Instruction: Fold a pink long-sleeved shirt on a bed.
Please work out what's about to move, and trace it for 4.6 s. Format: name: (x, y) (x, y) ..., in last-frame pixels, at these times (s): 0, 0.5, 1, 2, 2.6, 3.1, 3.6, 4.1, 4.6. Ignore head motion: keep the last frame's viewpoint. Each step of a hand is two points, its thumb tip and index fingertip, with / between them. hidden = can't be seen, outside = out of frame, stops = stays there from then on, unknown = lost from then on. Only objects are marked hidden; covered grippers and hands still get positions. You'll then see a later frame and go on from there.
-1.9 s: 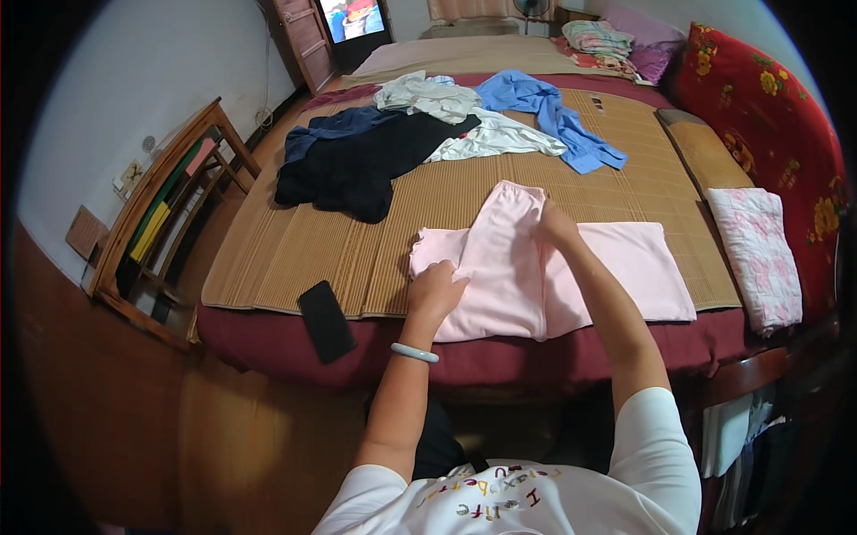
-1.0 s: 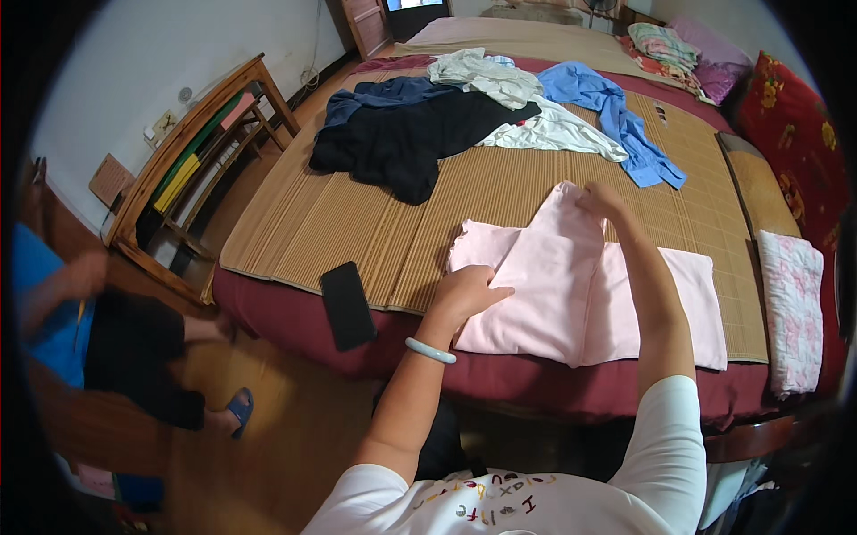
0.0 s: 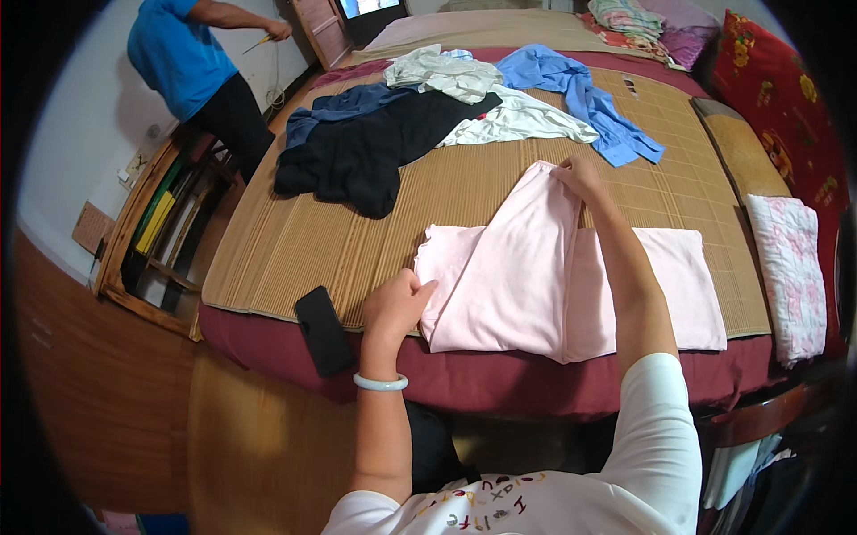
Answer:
pink long-sleeved shirt: (565, 286) (570, 284) (582, 293) (584, 286) (583, 287) (580, 295) (579, 290) stops
left hand: (436, 285)/(419, 294) (556, 321)/(554, 281) (473, 233)/(507, 243) (483, 281)/(460, 251) (445, 258)/(421, 250) (448, 251)/(423, 229) (530, 300)/(513, 257) (532, 300)/(514, 257) unknown
right hand: (554, 168)/(561, 167) (547, 147)/(550, 141) (523, 273)/(518, 256) (506, 302)/(515, 261) (493, 330)/(497, 289) (501, 321)/(504, 283) (593, 266)/(609, 239) (642, 273)/(659, 255) (616, 294)/(632, 264)

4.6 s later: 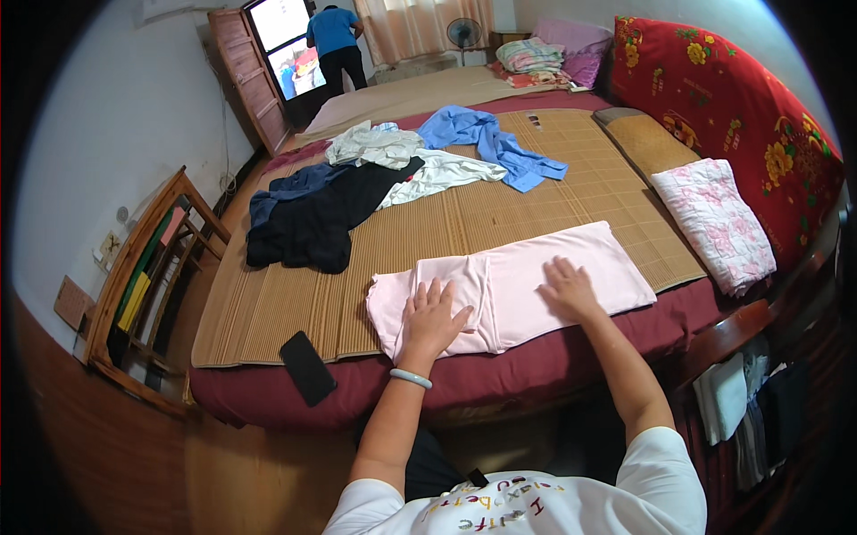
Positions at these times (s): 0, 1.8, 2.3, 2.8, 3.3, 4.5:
right hand: (542, 290)/(552, 264) (492, 310)/(497, 282) (577, 268)/(595, 251) (498, 313)/(501, 282) (579, 270)/(594, 252) (581, 268)/(596, 252)

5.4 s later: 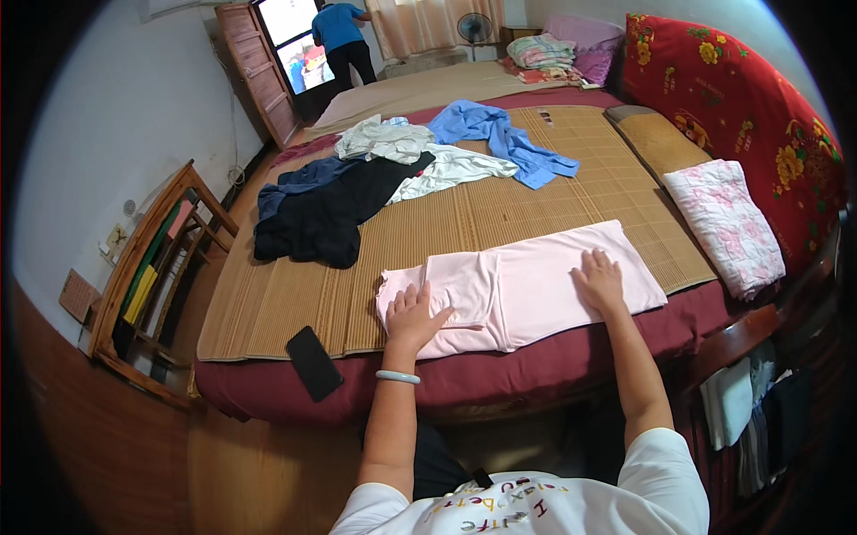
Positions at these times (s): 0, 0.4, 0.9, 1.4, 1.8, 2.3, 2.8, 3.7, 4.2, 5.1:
pink long-sleeved shirt: (518, 294) (518, 293) (517, 292) (519, 294) (519, 293) (539, 289) (543, 289) (538, 291) (526, 293) (526, 292)
left hand: (451, 311)/(424, 284) (452, 299)/(424, 269) (450, 311)/(427, 282) (380, 299)/(360, 309) (397, 298)/(386, 306) (461, 287)/(461, 277) (478, 310)/(454, 279) (431, 289)/(417, 269) (420, 332)/(411, 328) (433, 305)/(414, 301)
right hand: (574, 273)/(589, 252) (557, 273)/(565, 255) (539, 276)/(550, 252) (574, 266)/(588, 247) (574, 266)/(588, 248) unknown

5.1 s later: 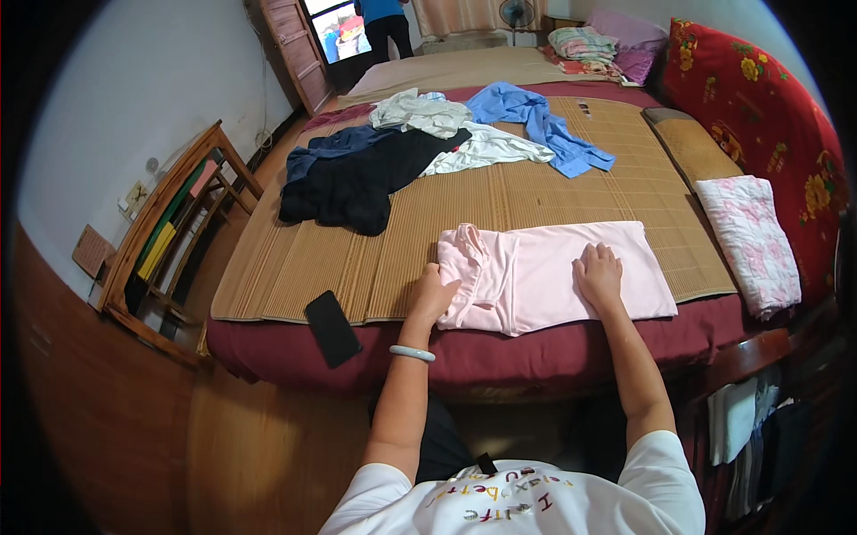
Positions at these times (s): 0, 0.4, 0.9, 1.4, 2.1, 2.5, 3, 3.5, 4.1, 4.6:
left hand: (460, 280)/(441, 275) (457, 284)/(432, 285) (462, 287)/(434, 277) (461, 310)/(439, 274) (440, 304)/(430, 316) (468, 279)/(446, 271) (448, 269)/(447, 261) (471, 268)/(469, 263) (452, 270)/(432, 250) (425, 274)/(413, 256)
right hand: (577, 264)/(592, 247) (572, 268)/(586, 249) (492, 235)/(502, 219) (444, 227)/(454, 226) (456, 225)/(466, 226) (498, 210)/(501, 213) (492, 290)/(498, 262) (493, 278)/(501, 247) (500, 273)/(513, 244) (595, 259)/(611, 240)

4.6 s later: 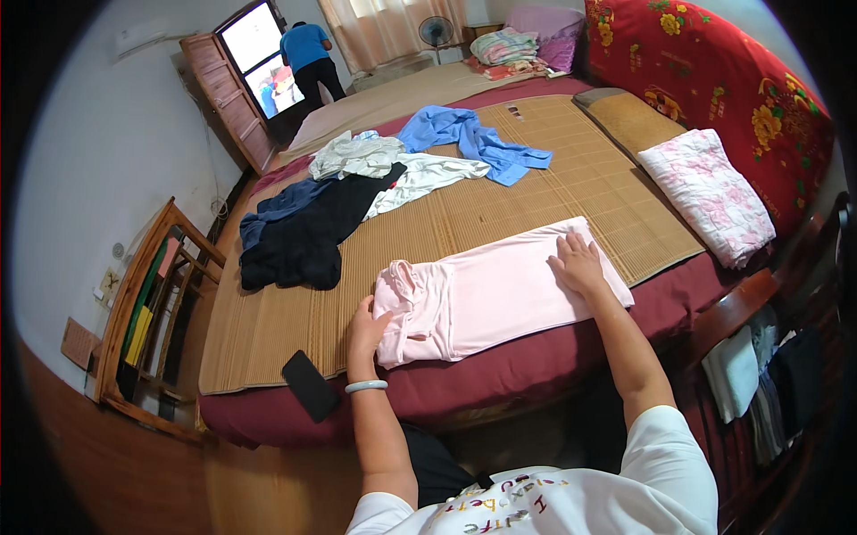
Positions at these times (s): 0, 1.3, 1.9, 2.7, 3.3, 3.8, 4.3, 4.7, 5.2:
pink long-sleeved shirt: (498, 294) (490, 301) (494, 301) (496, 302) (470, 306) (451, 313) stops
left hand: (386, 315)/(371, 300) (432, 313)/(403, 285) (430, 313)/(402, 284) (431, 312)/(403, 283) (422, 308)/(402, 288) (438, 311)/(422, 290) (507, 352)/(500, 336) (498, 345)/(495, 343) (505, 352)/(500, 349)
right hand: (549, 260)/(562, 237) (533, 262)/(548, 237) (519, 295)/(529, 267) (594, 274)/(603, 275) (538, 280)/(528, 261) (471, 339)/(459, 327) (494, 256)/(492, 245) (462, 250)/(475, 245) (476, 238)/(486, 229)

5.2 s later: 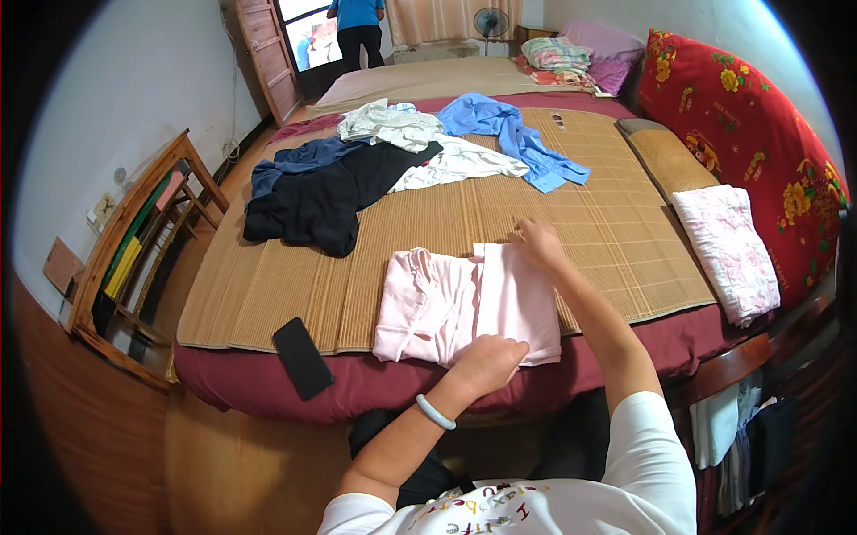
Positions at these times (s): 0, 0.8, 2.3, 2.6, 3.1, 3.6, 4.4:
left hand: (517, 361)/(513, 357) (538, 365)/(536, 350) (527, 349)/(510, 308) (528, 347)/(506, 310) (501, 321)/(494, 308) (415, 290)/(391, 268) (411, 297)/(389, 288)
right hand: (505, 238)/(516, 230) (519, 235)/(521, 234) (504, 277)/(513, 249) (496, 284)/(505, 254) (504, 305)/(510, 277) (489, 305)/(500, 273) (548, 295)/(561, 301)

